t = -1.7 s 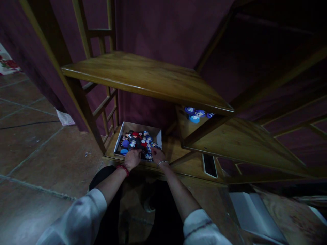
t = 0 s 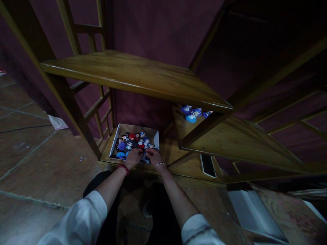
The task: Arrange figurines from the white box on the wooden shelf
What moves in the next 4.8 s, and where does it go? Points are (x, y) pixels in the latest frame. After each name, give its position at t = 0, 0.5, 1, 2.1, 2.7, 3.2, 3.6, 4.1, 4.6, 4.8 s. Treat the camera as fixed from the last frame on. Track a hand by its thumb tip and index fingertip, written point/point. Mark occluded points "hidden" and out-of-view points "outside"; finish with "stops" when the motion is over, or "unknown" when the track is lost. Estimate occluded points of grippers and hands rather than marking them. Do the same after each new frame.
small dark figurine: (143, 153) (143, 153) (143, 154) (139, 150) (137, 149) stops
left hand: (142, 154)/(144, 154) (142, 156)/(145, 155) (142, 155)/(145, 153) (139, 151)/(140, 149) (137, 149)/(138, 147) (135, 149)/(136, 147) (135, 149)/(136, 149) stops
right hand: (147, 154)/(144, 152) (146, 154)/(144, 152) (147, 156)/(144, 152) (149, 154)/(146, 152) (148, 152)/(145, 149) (144, 153)/(141, 150) (144, 153)/(140, 150) (142, 151)/(138, 149) (144, 150)/(140, 148) (145, 149)/(142, 148)

